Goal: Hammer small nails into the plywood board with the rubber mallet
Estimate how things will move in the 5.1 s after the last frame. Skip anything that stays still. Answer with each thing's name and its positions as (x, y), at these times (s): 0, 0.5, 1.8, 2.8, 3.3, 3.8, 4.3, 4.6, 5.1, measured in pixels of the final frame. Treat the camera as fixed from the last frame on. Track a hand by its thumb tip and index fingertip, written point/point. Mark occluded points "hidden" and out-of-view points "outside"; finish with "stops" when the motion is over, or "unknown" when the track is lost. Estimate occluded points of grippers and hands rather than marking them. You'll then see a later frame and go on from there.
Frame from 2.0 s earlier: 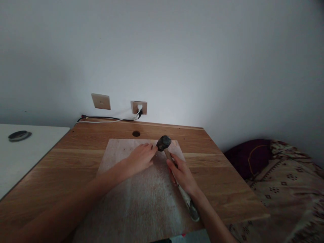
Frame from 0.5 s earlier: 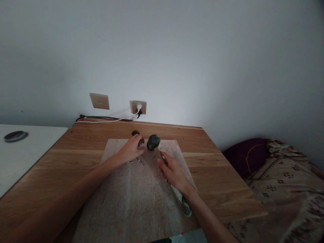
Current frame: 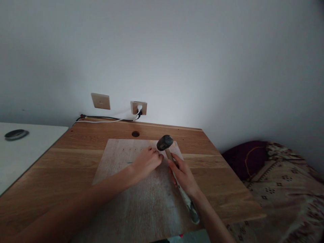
rubber mallet with black head and white handle: (176, 172) (173, 173) (159, 171) (163, 172) (154, 169) (157, 169) (163, 171) (161, 172) (154, 169)
left hand: (156, 158)/(158, 160) (140, 149)/(145, 149) (138, 161)/(140, 161) (134, 150)/(137, 150) (134, 150)/(138, 142) (137, 162)/(139, 162) (128, 150)/(131, 150) (129, 149)/(132, 151) (129, 150)/(133, 146)
right hand: (167, 159)/(165, 161) (164, 160)/(162, 160) (149, 160)/(147, 159) (153, 161)/(151, 159) (143, 159)/(141, 156) (147, 157)/(146, 154) (152, 159)/(151, 159) (150, 161)/(148, 158) (143, 159)/(141, 158)

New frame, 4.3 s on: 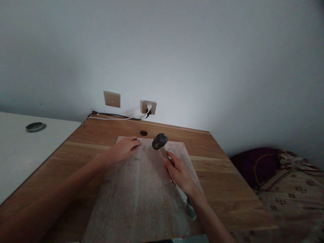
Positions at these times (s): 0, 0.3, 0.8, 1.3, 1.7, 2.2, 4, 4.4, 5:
rubber mallet with black head and white handle: (172, 171) (170, 172) (163, 169) (158, 168) (163, 169) (163, 169) (159, 178) stops
plywood board: (146, 185) (146, 185) (146, 185) (146, 185) (146, 185) (146, 185) (146, 185) (147, 182) (203, 176)
left hand: (137, 148)/(140, 149) (138, 147)/(141, 149) (138, 148)/(142, 144) (135, 151)/(137, 145) (136, 157)/(135, 159) (131, 147)/(132, 151) unknown
right hand: (162, 159)/(160, 159) (160, 160)/(157, 157) (152, 158)/(150, 156) (148, 159)/(146, 158) (154, 158)/(151, 156) (152, 158)/(150, 156) (180, 180)/(175, 178) (185, 198)/(182, 184) unknown

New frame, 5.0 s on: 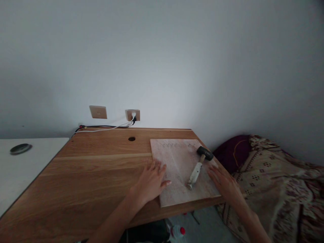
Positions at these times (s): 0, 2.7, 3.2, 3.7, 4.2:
plywood board: (183, 167) (135, 176) stops
left hand: (170, 183)/(166, 167) (83, 218)/(96, 207) (88, 212)/(97, 200) (89, 212)/(98, 202) (104, 188)/(107, 178)

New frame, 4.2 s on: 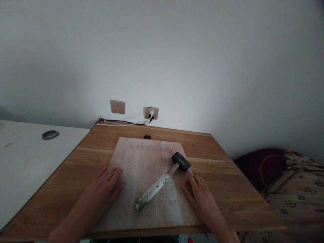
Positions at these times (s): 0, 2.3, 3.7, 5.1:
bunch of small metal nails: hidden (132, 137) (136, 147) hidden
left hand: (120, 185)/(123, 174) (137, 134)/(137, 138) (137, 140)/(139, 139) (144, 148)/(142, 152)
right hand: (183, 184)/(185, 187) (163, 133)/(161, 138) (141, 139)/(143, 142) (155, 141)/(154, 141)

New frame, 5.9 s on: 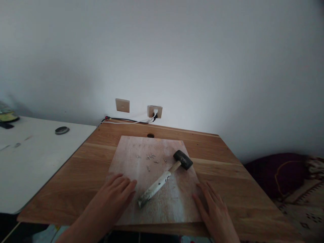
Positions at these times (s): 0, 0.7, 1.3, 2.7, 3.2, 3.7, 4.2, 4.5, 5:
rubber mallet with black head and white handle: (166, 175) (166, 175) (166, 175) hidden (201, 176) (199, 169) (200, 163) (198, 165) (202, 169)
plywood board: (151, 173) (119, 164) (155, 180) stops
left hand: (130, 190)/(138, 185) (66, 193)/(81, 186) (63, 184)/(70, 172) (153, 165)/(156, 163) (153, 161)/(158, 164) (171, 148)/(175, 147) (177, 149)/(179, 149) (177, 150)/(179, 149) (179, 152)/(182, 143)
right hand: (195, 196)/(196, 184) (154, 196)/(153, 178) (146, 203)/(140, 187) unknown

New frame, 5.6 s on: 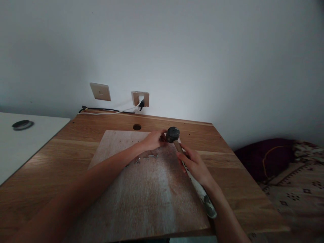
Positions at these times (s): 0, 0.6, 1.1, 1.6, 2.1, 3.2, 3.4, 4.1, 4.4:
rubber mallet with black head and white handle: (187, 166) (184, 166) (183, 162) (181, 163) stops
left hand: (167, 145)/(170, 136) (149, 159)/(151, 161) (159, 141)/(162, 142) (157, 142)/(162, 143) (159, 143)/(164, 136) (156, 158)/(161, 163) (156, 158)/(160, 161) (151, 140)/(153, 139) (152, 143)/(155, 143)

